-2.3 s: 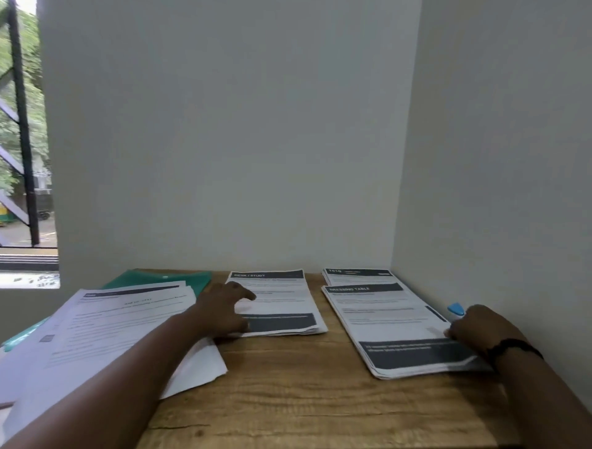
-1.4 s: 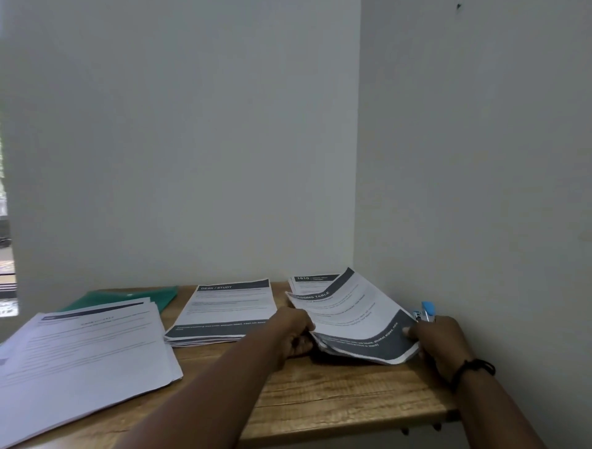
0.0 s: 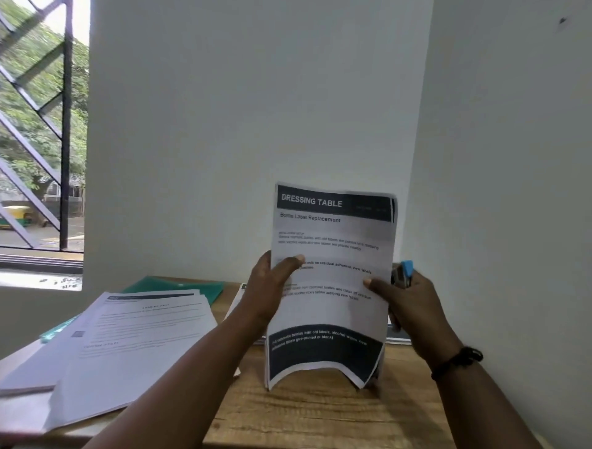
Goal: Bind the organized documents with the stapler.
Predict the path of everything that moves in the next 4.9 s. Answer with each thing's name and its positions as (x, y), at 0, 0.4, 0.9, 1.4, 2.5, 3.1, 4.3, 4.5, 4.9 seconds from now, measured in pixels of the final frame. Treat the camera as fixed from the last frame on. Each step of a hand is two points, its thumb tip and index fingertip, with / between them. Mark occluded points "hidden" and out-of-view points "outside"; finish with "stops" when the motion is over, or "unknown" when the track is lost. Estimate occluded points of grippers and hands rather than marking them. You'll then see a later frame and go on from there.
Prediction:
blue and silver stapler: (401, 278) (400, 293) (398, 219) (370, 229) (434, 321) (424, 319) (407, 281) (393, 283) (395, 287)
paper stack titled Dressing Table: (330, 282) (322, 291) (329, 272) (318, 290) (335, 300) (333, 298) (318, 276) (311, 272) (312, 279)
left hand: (299, 256)/(297, 251) (287, 234)/(287, 234) (260, 247)/(264, 240) (262, 255)/(262, 258) (275, 286)/(281, 293) (285, 320)/(282, 304) (268, 315)/(282, 298) (258, 296)/(268, 281) (258, 301)/(269, 295)
right hand: (370, 277)/(376, 273) (368, 297)/(375, 292) (375, 244)/(379, 238) (355, 256)/(359, 245) (405, 321)/(409, 318) (397, 307)/(403, 313) (382, 277)/(389, 279) (370, 280)/(376, 282) (373, 283)/(379, 285)

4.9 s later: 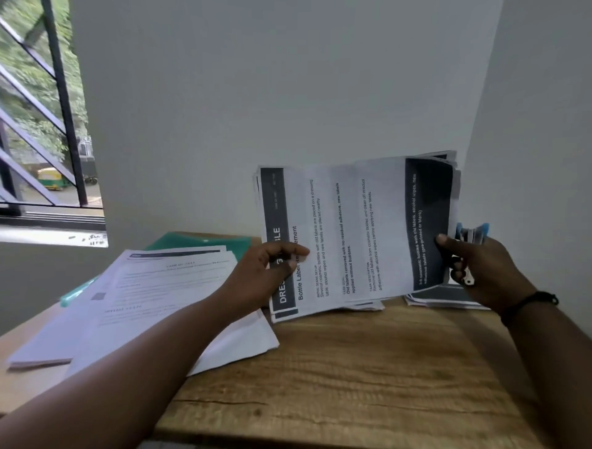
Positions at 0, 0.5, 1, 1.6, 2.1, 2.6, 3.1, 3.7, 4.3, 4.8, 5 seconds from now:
blue and silver stapler: (470, 243) (537, 296) (540, 295) (447, 202) (313, 281) (318, 279) (319, 276) (322, 276) (319, 277) (315, 280) (315, 282)
paper stack titled Dressing Table: (356, 234) (408, 261) (408, 262) (316, 202) (285, 180) (283, 179) (287, 180) (286, 176) (293, 175) (288, 210) (286, 230)
left hand: (294, 262)/(308, 255) (338, 304)/(357, 294) (333, 309)/(350, 301) (289, 247)/(297, 228) (282, 235)/(286, 212) (289, 235)/(293, 213) (295, 240)/(296, 214) (297, 242)/(297, 214) (297, 241)/(303, 216) (296, 241)/(309, 218) (296, 241)/(310, 219)
right hand: (438, 239)/(446, 240) (497, 287)/(493, 281) (499, 280)/(499, 278) (407, 198)/(410, 209) (313, 274)/(288, 276) (316, 269)/(299, 261) (315, 267)/(298, 262) (320, 263)/(301, 261) (315, 262)/(300, 259) (311, 266)/(296, 267) (311, 267)/(296, 270)

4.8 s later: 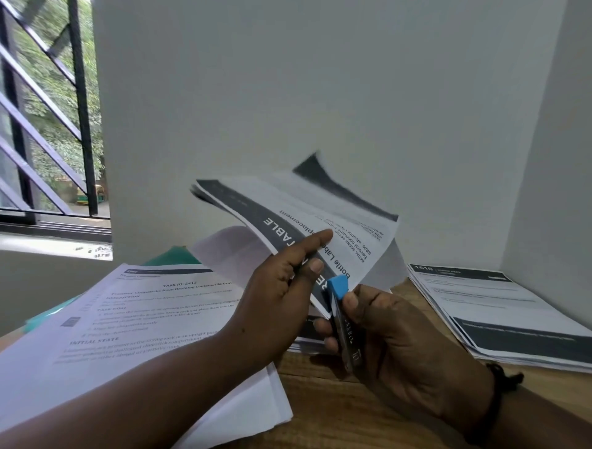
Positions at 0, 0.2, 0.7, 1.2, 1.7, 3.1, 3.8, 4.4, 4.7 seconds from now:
blue and silver stapler: (344, 319) (344, 322) (343, 322) (368, 300) (435, 308) outside outside outside outside
paper stack titled Dressing Table: (310, 220) (306, 247) (306, 246) (300, 231) (347, 280) (386, 338) (385, 333) (408, 354) (408, 354)
paper stack titled 1610 Dining Area: (487, 308) (487, 308) (487, 308) (487, 308) (487, 308) (487, 308) (509, 310) (582, 243) (505, 225)
left hand: (319, 263)/(338, 231) (319, 262)/(339, 233) (320, 262)/(339, 234) (293, 240)/(306, 211) (258, 233)/(260, 211) (320, 316)/(327, 312) (549, 384)/(492, 342) (519, 269)/(451, 258) (407, 187)/(388, 220)
right hand: (340, 300)/(317, 298) (339, 300)/(318, 302) (336, 299)/(320, 294) (378, 272)/(349, 283) (437, 241)/(403, 283) (583, 312)/outside outside outside outside

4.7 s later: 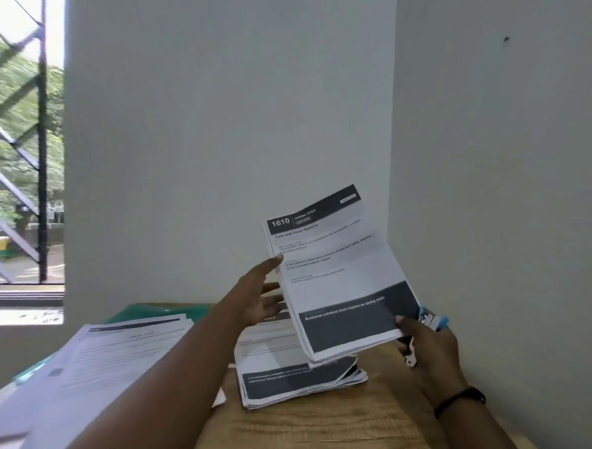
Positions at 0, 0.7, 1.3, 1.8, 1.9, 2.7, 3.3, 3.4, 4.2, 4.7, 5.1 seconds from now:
blue and silver stapler: (429, 326) (377, 288) (377, 309) (402, 306) (407, 316) (400, 319) (364, 234) (340, 231) (336, 317) (339, 319) (344, 308)
paper stack titled 1610 Dining Area: (338, 275) (306, 311) (310, 324) (318, 306) (319, 310) (315, 311) (306, 298) (302, 295) (259, 327) (265, 316) (270, 287)
left hand: (286, 258)/(283, 275) (265, 274)/(268, 264) (272, 298)/(271, 297) (276, 283)/(280, 286) (277, 289)/(282, 291) (261, 211)/(259, 168) (223, 313)/(254, 289) (225, 325)/(251, 306) (221, 347)/(235, 328) (225, 345)/(239, 324) (227, 335)/(239, 310)
right hand: (397, 323)/(406, 316) (356, 286)/(362, 283) (355, 301)/(357, 300) (371, 293)/(376, 291) (376, 300)/(380, 298) (372, 314)/(375, 307) (342, 251)/(343, 247) (327, 248)/(326, 244) (316, 326)/(329, 332) (327, 331)/(338, 331) (326, 306)/(330, 306)

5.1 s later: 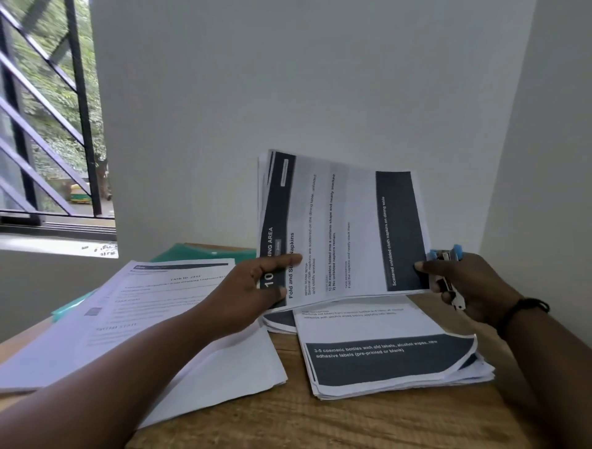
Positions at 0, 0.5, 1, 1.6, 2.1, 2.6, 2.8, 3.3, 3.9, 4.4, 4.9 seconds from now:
blue and silver stapler: (447, 269) (454, 283) (462, 290) (463, 288) (359, 289) (322, 303) (323, 310) (322, 305) (322, 309) (326, 311) (356, 294)
paper stack titled 1610 Dining Area: (340, 234) (345, 246) (358, 249) (359, 248) (267, 191) (276, 242) (277, 247) (281, 248) (282, 253) (284, 255) (276, 245)
left hand: (287, 291)/(304, 260) (294, 309)/(315, 282) (299, 291)/(314, 266) (302, 307)/(322, 288) (281, 263)/(283, 234) (294, 277)/(294, 236) (296, 280)/(296, 238) (303, 292)/(306, 245) (307, 297)/(309, 247) (307, 302)/(311, 249) (298, 293)/(302, 241)
right hand: (419, 265)/(423, 265) (424, 275)/(421, 272) (436, 275)/(431, 275) (433, 272)/(430, 272) (352, 272)/(338, 283) (320, 297)/(298, 298) (317, 297)/(300, 289) (314, 288)/(299, 288) (313, 285)/(298, 296) (314, 288)/(305, 297) (351, 272)/(335, 283)

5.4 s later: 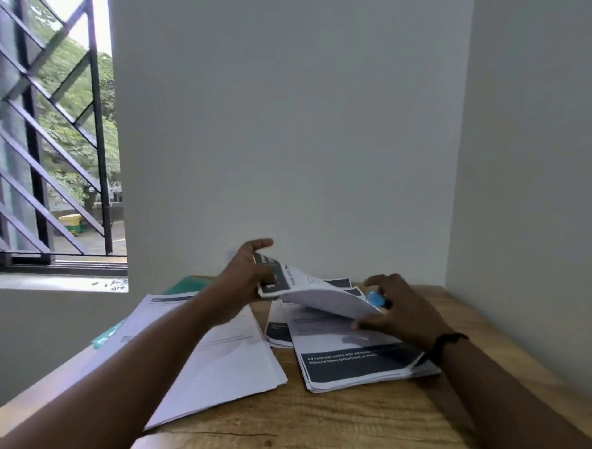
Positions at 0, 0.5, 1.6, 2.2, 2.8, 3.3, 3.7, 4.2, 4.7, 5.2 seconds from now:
blue and silver stapler: (377, 301) (398, 301) (499, 333) (510, 339) (477, 325) (409, 328) (459, 309) (575, 342) (362, 301) (252, 332)
paper stack titled Dressing Table: (347, 341) (347, 341) (347, 341) (347, 341) (345, 322) (335, 330) (378, 296) (456, 328) (447, 326) (447, 326)
paper stack titled 1610 Dining Area: (316, 292) (468, 326) (515, 312) (472, 308) (523, 333) stops
left hand: (275, 278)/(277, 242) (386, 296)/(367, 275) (437, 361)/(421, 338) (440, 352)/(407, 337) (353, 319)/(327, 302) (305, 344)/(287, 330) (339, 306)/(341, 304) (426, 339)/(416, 333) (261, 311)/(243, 304) (147, 348)/(117, 338)
right hand: (354, 321)/(362, 289) (415, 305)/(407, 285) (473, 351)/(490, 344) (475, 347)/(501, 348) (442, 325)/(470, 342) (389, 357)/(396, 354) (429, 325)/(433, 322) (543, 369)/(555, 358) (343, 327)/(358, 321) (234, 363)/(251, 344)

